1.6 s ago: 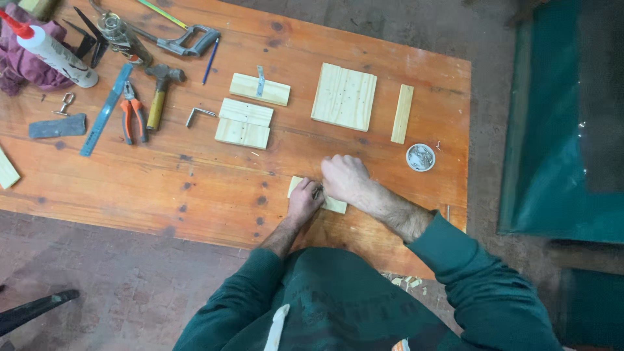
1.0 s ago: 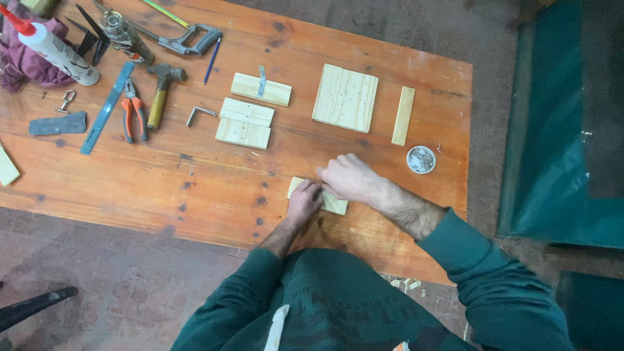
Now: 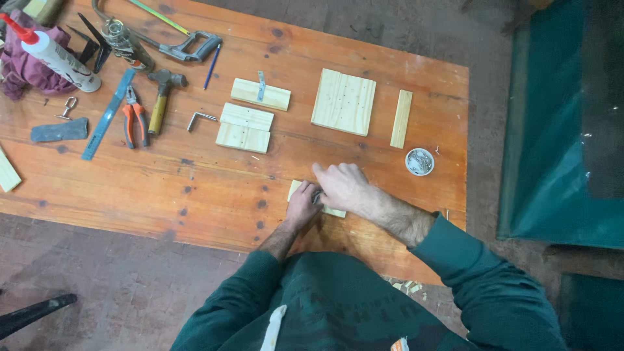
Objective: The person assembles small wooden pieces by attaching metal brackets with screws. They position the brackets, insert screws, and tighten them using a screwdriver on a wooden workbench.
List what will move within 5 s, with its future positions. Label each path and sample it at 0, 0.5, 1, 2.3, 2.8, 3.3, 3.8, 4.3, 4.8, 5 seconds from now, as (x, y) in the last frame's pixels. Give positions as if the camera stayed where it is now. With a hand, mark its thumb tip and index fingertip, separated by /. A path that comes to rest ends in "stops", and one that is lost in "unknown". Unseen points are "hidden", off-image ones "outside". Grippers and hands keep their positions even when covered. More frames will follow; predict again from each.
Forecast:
right hand: (321, 191)/(323, 174) (322, 182)/(326, 173) (322, 188)/(323, 173) (330, 186)/(331, 182) (329, 185)/(329, 184) (332, 186)/(332, 181) (325, 189)/(325, 180) (327, 188)/(328, 179) (358, 184)/(363, 178) (374, 191)/(376, 181)

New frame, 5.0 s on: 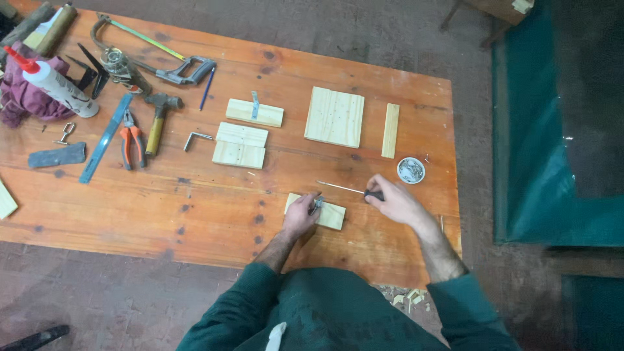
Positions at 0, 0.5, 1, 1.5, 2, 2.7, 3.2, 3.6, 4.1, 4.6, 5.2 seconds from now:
small wooden block with metal bracket: (315, 212) (315, 212) (316, 205) (311, 193) (311, 196) (312, 194) stops
screwdriver with black and green handle: (361, 192) (366, 200) (363, 209) (359, 207) (353, 209) (352, 210) (353, 207) (354, 205) (345, 188) (317, 182) (312, 184)
left hand: (321, 209)/(321, 195) (319, 202)/(318, 198) (311, 196)/(314, 192) (303, 188)/(300, 186) (304, 194)/(297, 196) (305, 194)/(297, 197) (305, 193)/(298, 195) (304, 197)/(298, 187) (308, 198)/(309, 189) stops
right hand: (368, 200)/(369, 190) (372, 209)/(373, 199) (367, 218)/(366, 209) (363, 215)/(361, 206) (357, 218)/(356, 209) (356, 219)/(355, 209) (358, 218)/(356, 209) (361, 215)/(359, 206) (351, 192)/(349, 188) (326, 175)/(329, 180) (321, 177)/(323, 181)

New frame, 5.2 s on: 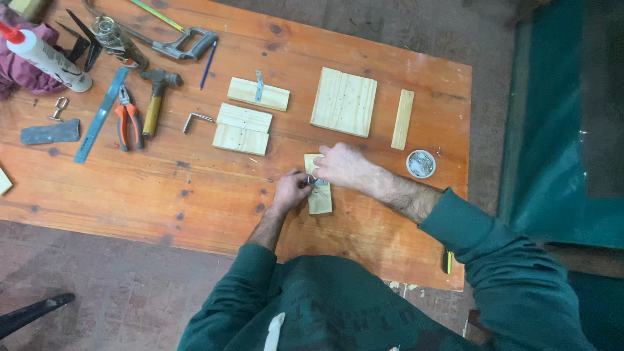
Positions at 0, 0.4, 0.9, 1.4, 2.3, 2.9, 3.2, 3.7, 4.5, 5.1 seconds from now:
screwdriver with black and green handle: (316, 178) (315, 176) (313, 174) (311, 172) (356, 186) (359, 191) (360, 198) (364, 200) (360, 195) (358, 196)
left hand: (313, 187)/(314, 179) (314, 186)/(311, 181) (313, 186)/(310, 181) (311, 188)/(313, 178) (310, 184)/(313, 179) (309, 183)/(311, 181) (308, 184)/(309, 181) (297, 186)/(299, 167) (284, 188)/(287, 182) (280, 169)/(282, 169)
right hand: (325, 171)/(328, 175) (317, 172)/(322, 178) (316, 170)/(320, 177) (319, 166)/(319, 161) (357, 191)/(365, 189) (361, 199)/(363, 200) (363, 206)/(365, 205) (367, 207)/(369, 205) (361, 210)/(369, 204) (365, 207)/(374, 204)

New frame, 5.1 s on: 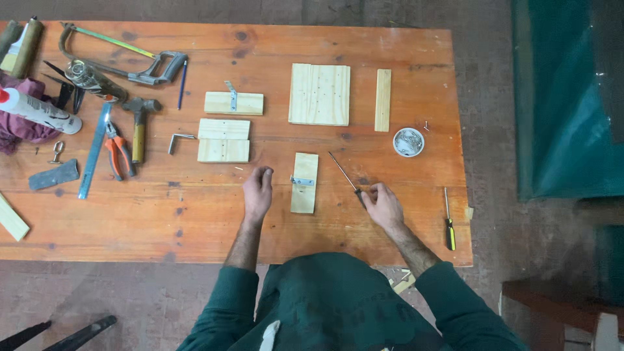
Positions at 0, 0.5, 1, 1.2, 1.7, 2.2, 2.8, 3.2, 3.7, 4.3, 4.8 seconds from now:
small silver screw: hidden hidden hidden hidden hidden (344, 161) (330, 176) (325, 173) (310, 182) stops
left hand: (269, 171)/(272, 170) (285, 165)/(287, 175) (355, 160)/(350, 167) (352, 163)/(350, 166) (345, 166)/(345, 164) (342, 171)/(344, 155) (330, 182)/(331, 171) (285, 171)/(283, 158) (297, 187)/(296, 170) (298, 185)/(298, 176) (299, 184)/(300, 177)
right hand: (362, 195)/(371, 190) (386, 174)/(389, 171) (402, 151)/(401, 148) (401, 151)/(401, 150) (398, 147)/(402, 144) (345, 164)/(344, 149) (332, 176)/(331, 160) (323, 178)/(324, 168) (309, 184)/(307, 179) stops

